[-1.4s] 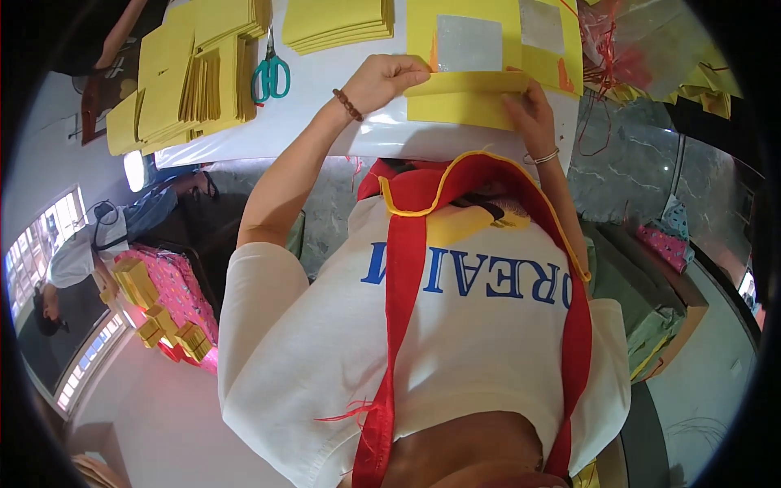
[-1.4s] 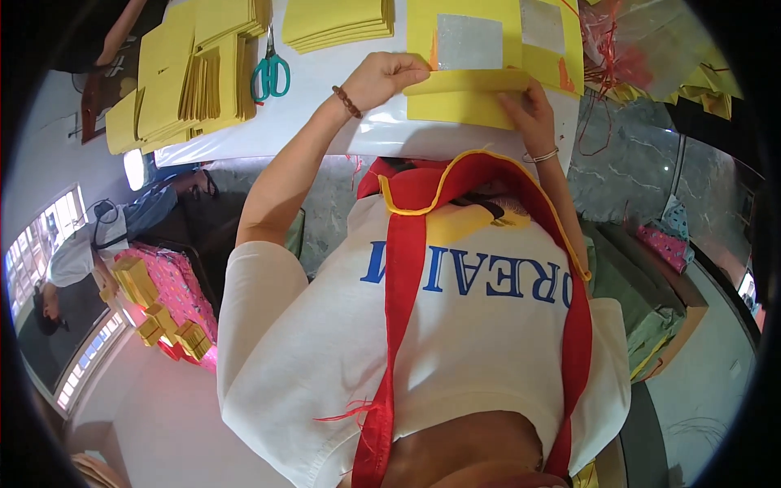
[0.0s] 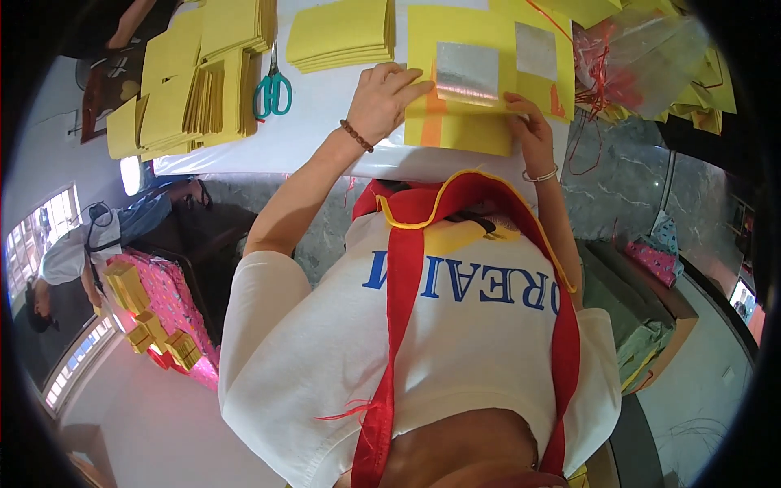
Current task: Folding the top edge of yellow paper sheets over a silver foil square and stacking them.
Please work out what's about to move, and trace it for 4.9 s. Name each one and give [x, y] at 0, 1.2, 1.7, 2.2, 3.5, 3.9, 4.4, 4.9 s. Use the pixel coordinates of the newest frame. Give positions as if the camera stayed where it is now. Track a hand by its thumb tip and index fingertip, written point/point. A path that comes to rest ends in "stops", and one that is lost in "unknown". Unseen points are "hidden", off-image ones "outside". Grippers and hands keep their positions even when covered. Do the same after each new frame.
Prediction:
yellow paper with silver foil square: [461, 67] [458, 81] [458, 82] [457, 82] [341, 29] [342, 28] [331, 26] [331, 26]
left hand: [407, 106]/[430, 83] [415, 81]/[404, 75] [467, 110]/[475, 79] [462, 120]/[471, 83] [333, 54]/[351, 27] [339, 62]/[352, 26] [385, 94]/[402, 55] [425, 135]/[430, 119]
right hand: [509, 118]/[509, 101] [491, 97]/[501, 77] [491, 98]/[500, 80] [468, 142]/[481, 108] [535, 127]/[520, 116] [531, 125]/[522, 113] [515, 122]/[516, 107] [514, 119]/[502, 115]

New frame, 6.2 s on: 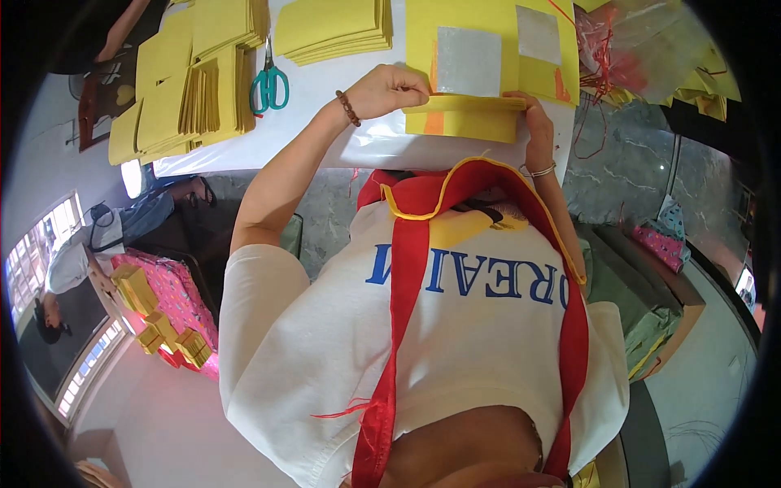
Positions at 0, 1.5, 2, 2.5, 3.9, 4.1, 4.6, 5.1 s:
yellow paper with silver foil square: [464, 59] [462, 75] [464, 74] [462, 77] [336, 16] [336, 15] [324, 6] [320, 16]
left hand: [423, 98]/[426, 102] [422, 76]/[409, 69] [419, 82]/[410, 52] [469, 114]/[477, 73] [332, 42]/[349, 15] [338, 50]/[350, 15] [335, 48]/[346, 5] [420, 94]/[408, 69]
right hand: [533, 106]/[508, 96] [497, 91]/[508, 69] [494, 91]/[505, 69] [494, 114]/[507, 84] [552, 114]/[530, 101] [552, 114]/[531, 102] [526, 115]/[525, 100] [503, 109]/[507, 86]

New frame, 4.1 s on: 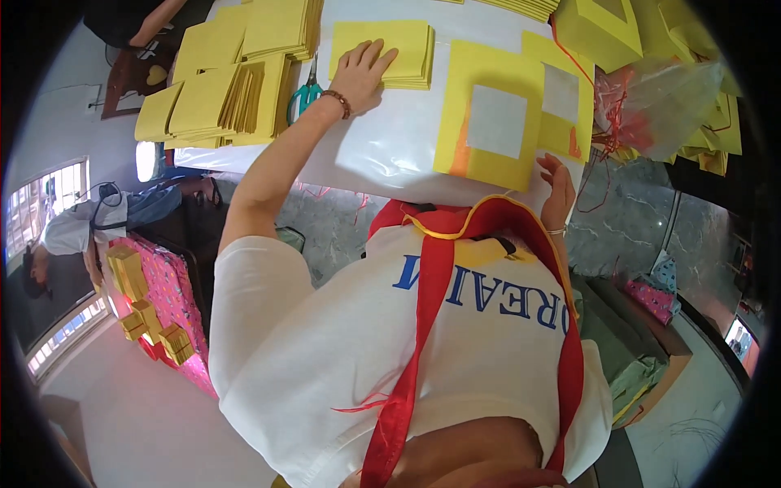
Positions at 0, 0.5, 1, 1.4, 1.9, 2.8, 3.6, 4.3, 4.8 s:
left hand: [376, 82]/[393, 51] [377, 80]/[395, 41] [447, 137]/[438, 111] [431, 126]/[427, 111] [449, 184]/[461, 159] [454, 148]/[453, 143] [449, 162]/[481, 158] [452, 165]/[458, 154] [452, 153]/[451, 148]
right hand: [563, 168]/[545, 155] [540, 167]/[540, 153] [519, 159]/[526, 138] [519, 160]/[532, 134] [520, 169]/[517, 155] [524, 170]/[522, 149] [521, 161]/[521, 145] [528, 159]/[521, 146] [550, 160]/[523, 147]

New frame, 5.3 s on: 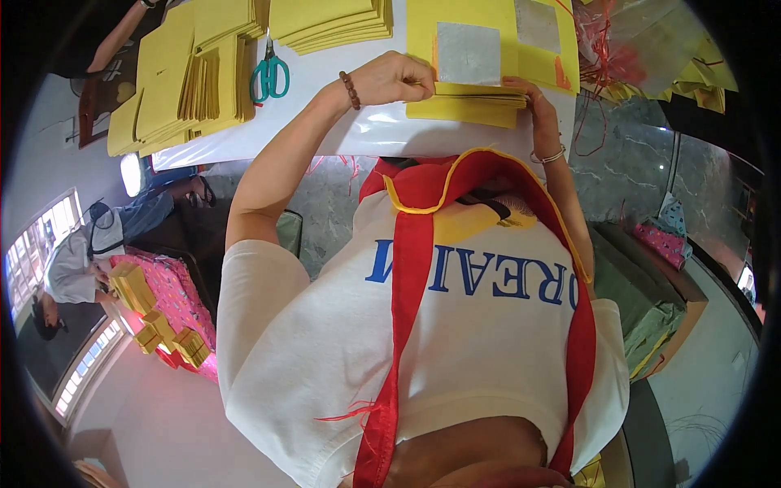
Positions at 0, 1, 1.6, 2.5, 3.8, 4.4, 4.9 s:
yellow paper with silver foil square: [464, 49] [463, 49] [463, 48] [468, 91] [462, 66] stops
left hand: [426, 95]/[422, 95] [423, 97]/[422, 98] [422, 95]/[419, 96] [405, 108]/[440, 93] [427, 64]/[431, 34] [460, 96]/[471, 72] [467, 109]/[479, 78]
right hand: [540, 94]/[507, 84] [516, 104]/[506, 85] [509, 107]/[506, 85] [506, 118]/[513, 89] [495, 93]/[505, 67] [493, 93]/[508, 64] [494, 119]/[492, 92]

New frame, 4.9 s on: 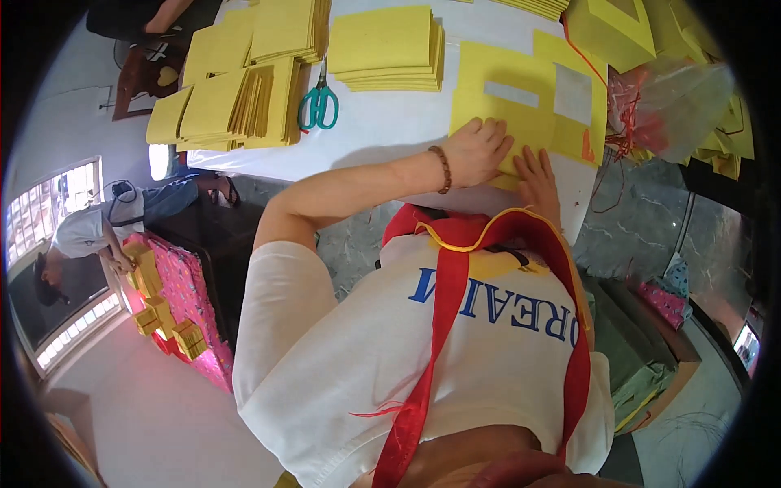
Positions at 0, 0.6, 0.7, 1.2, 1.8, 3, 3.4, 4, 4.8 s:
yellow paper with silver foil square: [500, 134] [368, 15] [376, 33] [390, 42] [389, 41] [378, 45] stops
left hand: [497, 170]/[513, 142] [368, 40]/[387, 10] [364, 51]/[382, 24] [391, 80]/[403, 48] [388, 82]/[396, 42] [454, 123]/[444, 98] [460, 132]/[456, 107] [469, 170]/[474, 161] [469, 150]/[469, 150]
right hand: [519, 182]/[522, 155] [564, 151]/[549, 137] [545, 137]/[532, 124] [419, 73]/[421, 53] [468, 85]/[472, 62] [544, 154]/[554, 133] [547, 162]/[554, 141] [539, 176]/[536, 166] [539, 177]/[536, 161]

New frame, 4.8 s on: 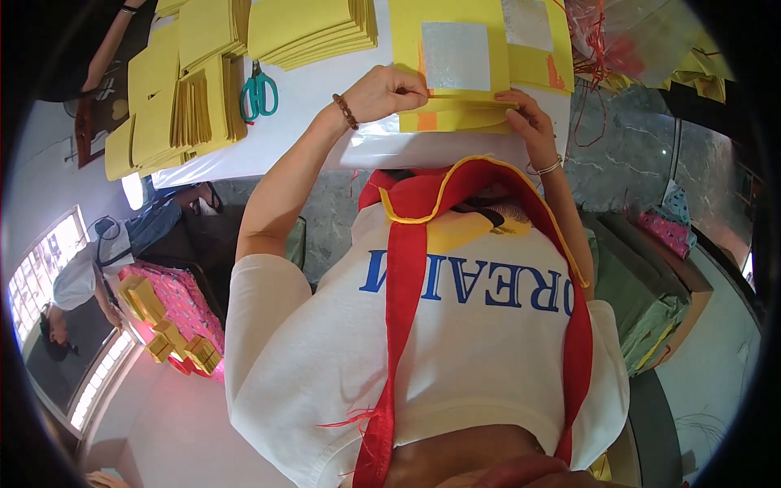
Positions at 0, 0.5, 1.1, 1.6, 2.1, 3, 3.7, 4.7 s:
yellow paper with silver foil square: [450, 54] [451, 52] [452, 83] [451, 75] [450, 76] [450, 75] [310, 13] [317, 23]
left hand: [421, 100]/[422, 101] [403, 104]/[420, 75] [402, 117]/[408, 105] [402, 83]/[386, 51] [437, 85]/[436, 49] [456, 104]/[471, 71] [317, 38]/[323, 10] [288, 38]/[291, 20]
right hand: [507, 115]/[500, 98] [500, 109]/[500, 94] [497, 136]/[493, 115] [492, 100]/[499, 70] [490, 100]/[498, 72] [533, 96]/[517, 77] [362, 16]/outside [360, 32]/outside

